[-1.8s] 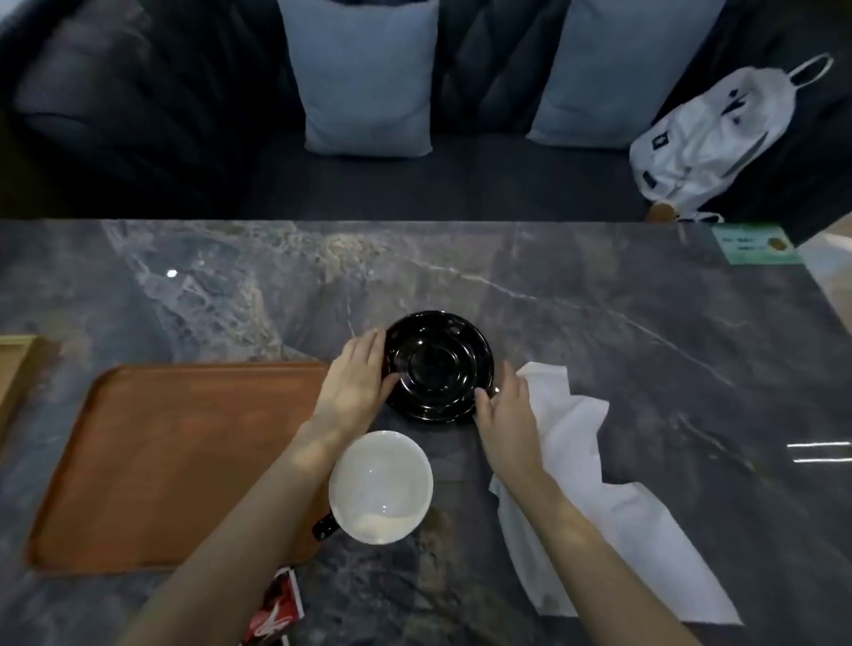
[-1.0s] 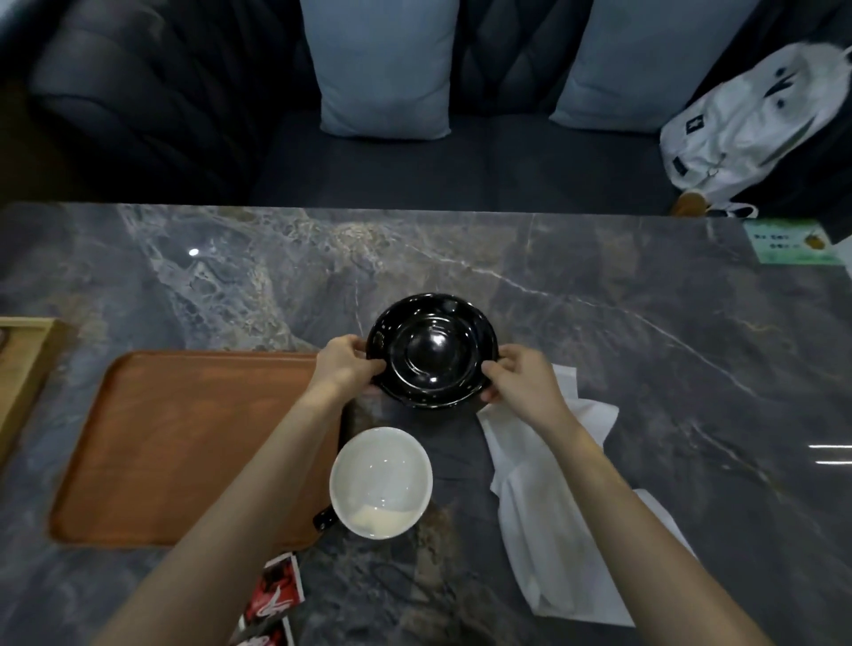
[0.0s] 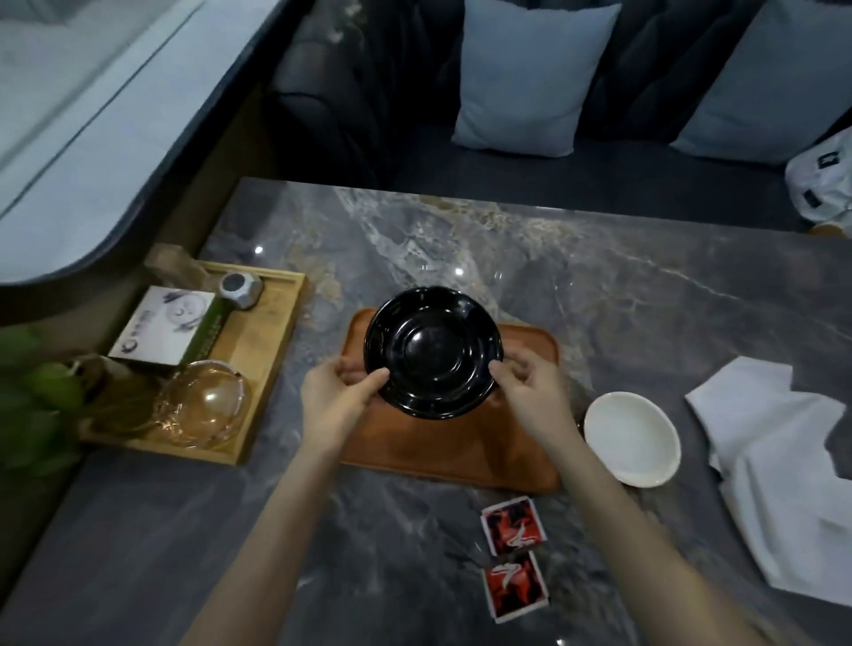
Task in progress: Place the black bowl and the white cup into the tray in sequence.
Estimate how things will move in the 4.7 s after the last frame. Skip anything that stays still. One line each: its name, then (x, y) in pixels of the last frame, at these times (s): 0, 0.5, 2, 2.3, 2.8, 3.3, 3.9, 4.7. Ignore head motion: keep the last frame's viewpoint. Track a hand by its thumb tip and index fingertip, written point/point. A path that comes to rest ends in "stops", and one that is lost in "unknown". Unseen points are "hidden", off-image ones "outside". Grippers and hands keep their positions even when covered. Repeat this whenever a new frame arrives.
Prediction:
black saucer: (433, 352) (393, 380) (390, 388) stops
white cup with black exterior: (628, 440) (628, 440) (628, 440) (628, 440) (629, 440) (591, 397) (424, 369) (388, 367)
left hand: (385, 370)/(370, 370) (351, 401)/(339, 398) (542, 425)/(522, 403) (581, 480)/(567, 438) (584, 466)/(578, 449) (544, 435)/(548, 416) (373, 403)/(374, 379) (333, 388)/(339, 369)
right hand: (493, 361)/(485, 350) (445, 385)/(441, 373) (671, 418)/(664, 396) (667, 436)/(657, 402) (679, 437)/(650, 410) (645, 388)/(613, 363) (470, 361)/(450, 343) (424, 368)/(421, 347)

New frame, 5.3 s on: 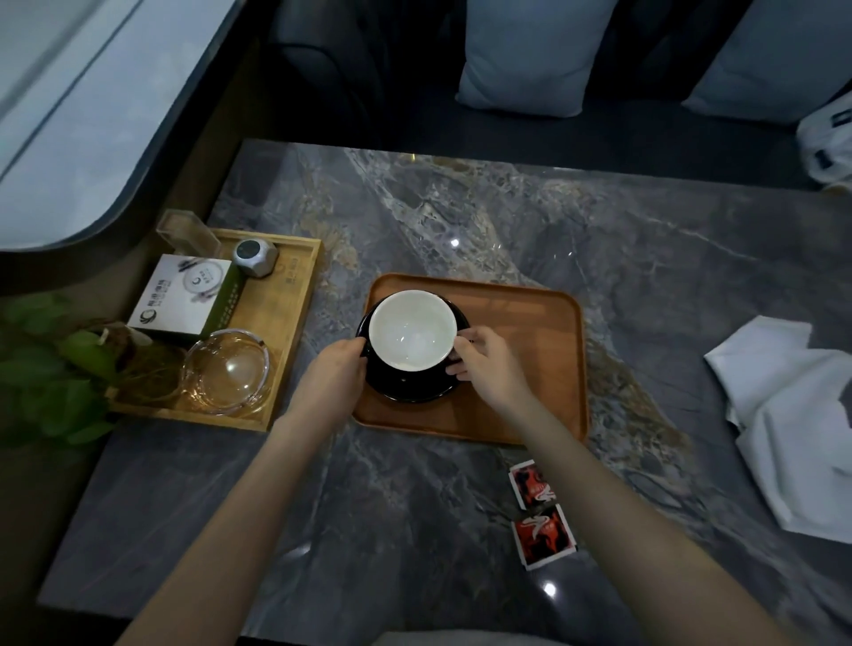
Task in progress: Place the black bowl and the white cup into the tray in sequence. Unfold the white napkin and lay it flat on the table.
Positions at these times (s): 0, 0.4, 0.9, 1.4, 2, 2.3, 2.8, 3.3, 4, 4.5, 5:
white napkin: (792, 426) (792, 426) (792, 426) (792, 426) (770, 436) (793, 444) outside outside outside outside outside
left hand: (361, 356)/(364, 354) (408, 331)/(395, 327) (691, 392)/(671, 393) (788, 503)/(786, 439) (752, 482)/(760, 472) (815, 440)/(818, 404) outside/(842, 375) outside outside outside outside
right hand: (457, 337)/(454, 338) (512, 357)/(505, 362) (805, 374)/(792, 367) (814, 441)/(834, 427) (817, 451)/(811, 444) outside/(847, 426) outside outside outside outside outside

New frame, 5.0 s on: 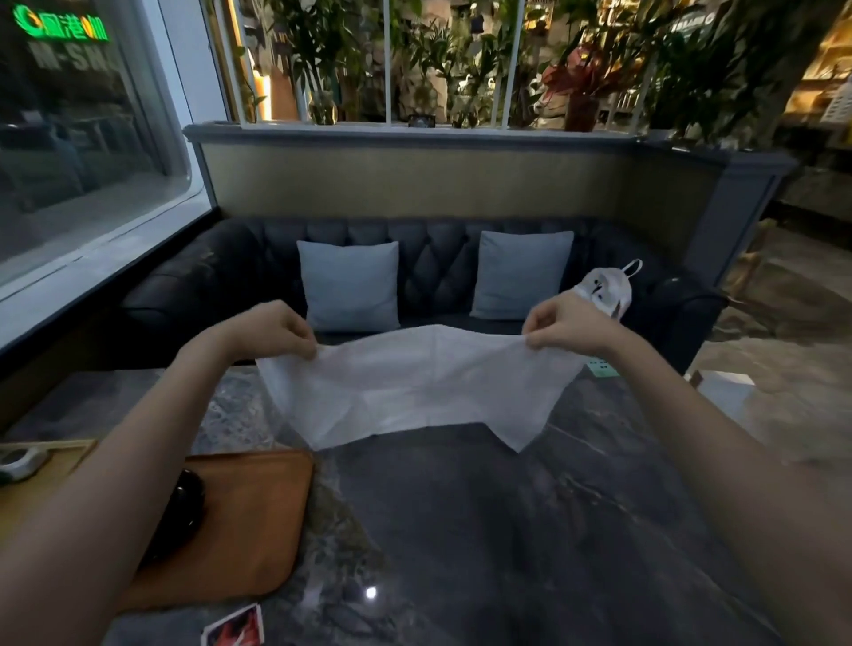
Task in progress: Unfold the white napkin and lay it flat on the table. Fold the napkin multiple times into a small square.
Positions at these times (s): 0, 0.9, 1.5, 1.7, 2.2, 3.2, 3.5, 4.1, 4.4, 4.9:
white napkin: (426, 380) (423, 538) (433, 544) (435, 542) (439, 544) (439, 544) (441, 534) (439, 525) (441, 531) (440, 534)
left hand: (313, 353)/(315, 364) outside (443, 621)/(431, 586) (447, 618)/(432, 580) (449, 621)/(435, 580) (392, 510)/(376, 482) (390, 512)/(376, 486) (388, 496)/(379, 480) (368, 467)/(368, 446) (363, 424)/(366, 423)
right hand: (527, 344)/(527, 350) outside (516, 580)/(510, 553) (508, 611)/(531, 559) (515, 585)/(520, 544) (362, 424)/(368, 432) (370, 444)/(366, 441) (368, 429)/(355, 422) (385, 434)/(377, 426) (454, 427)/(446, 427)

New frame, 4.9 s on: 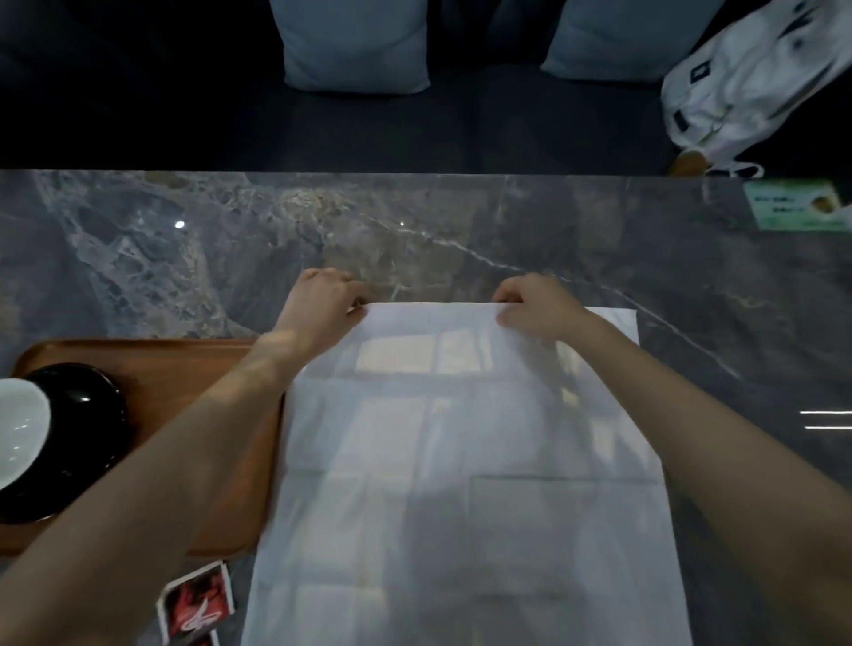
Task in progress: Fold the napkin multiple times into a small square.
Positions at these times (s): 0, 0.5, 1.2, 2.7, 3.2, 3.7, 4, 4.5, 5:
white napkin: (469, 480) (472, 508) (475, 595) (464, 590) (461, 597) (464, 605) stops
left hand: (360, 303)/(365, 297) (334, 331)/(343, 329) (261, 439)/(270, 431) outside outside outside outside/(379, 639) (459, 562)/(446, 486) (341, 569)/(330, 501)
right hand: (506, 315)/(493, 312) (623, 327)/(613, 322) (733, 473)/(724, 457) outside outside outside outside/(555, 585) (504, 558)/(543, 496) (640, 556)/(683, 512)

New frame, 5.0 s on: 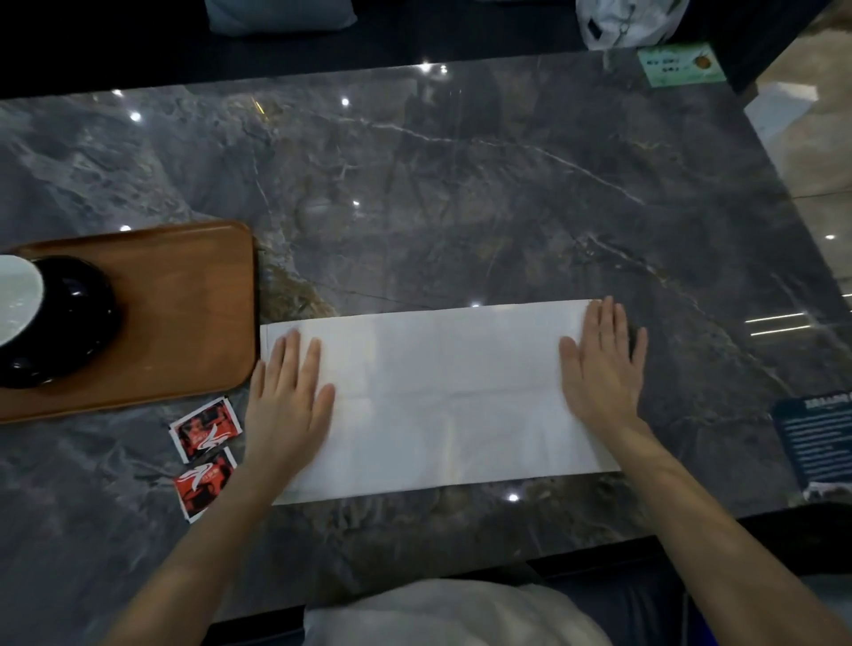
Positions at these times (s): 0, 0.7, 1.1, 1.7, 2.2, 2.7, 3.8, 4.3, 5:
white napkin: (439, 397) (439, 397) (439, 397) (451, 400) (471, 399) (408, 410) (358, 399) stops
left hand: (328, 382)/(311, 344) (325, 418)/(308, 388) (518, 361)/(512, 346) (552, 336)/(577, 293) (571, 311)/(580, 307) (483, 249)/(495, 245) (262, 323)/(274, 310) (254, 324)/(269, 325) (260, 324)/(262, 326)
right hand: (569, 335)/(601, 303) (580, 394)/(586, 366) (627, 413)/(633, 399) (609, 434)/(616, 440) (620, 421)/(634, 427) (493, 418)/(509, 412) (275, 464)/(277, 442) (266, 487)/(263, 469) (267, 510)/(257, 486)

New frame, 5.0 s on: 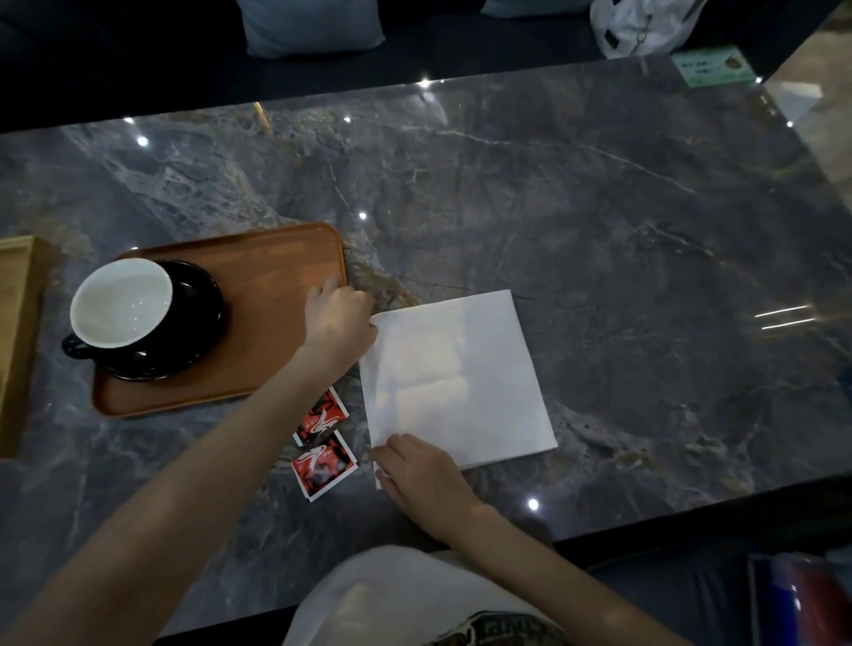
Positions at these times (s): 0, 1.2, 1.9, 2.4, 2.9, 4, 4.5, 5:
white napkin: (453, 382) (451, 392) (451, 392) (450, 385) (464, 383) (451, 396) (426, 392) (425, 391)
left hand: (360, 314)/(360, 317) (517, 337)/(517, 295) (429, 424)/(415, 386) (451, 420)/(437, 382) (483, 355)/(494, 325) (460, 299)/(472, 302) (373, 339)/(385, 342) (365, 349)/(363, 360)
right hand: (380, 486)/(371, 463) (508, 443)/(519, 412) (510, 439)/(528, 388) (521, 380)/(540, 363) (536, 354)/(528, 340) (514, 408)/(520, 405) (431, 452)/(428, 450) (414, 474)/(416, 477)

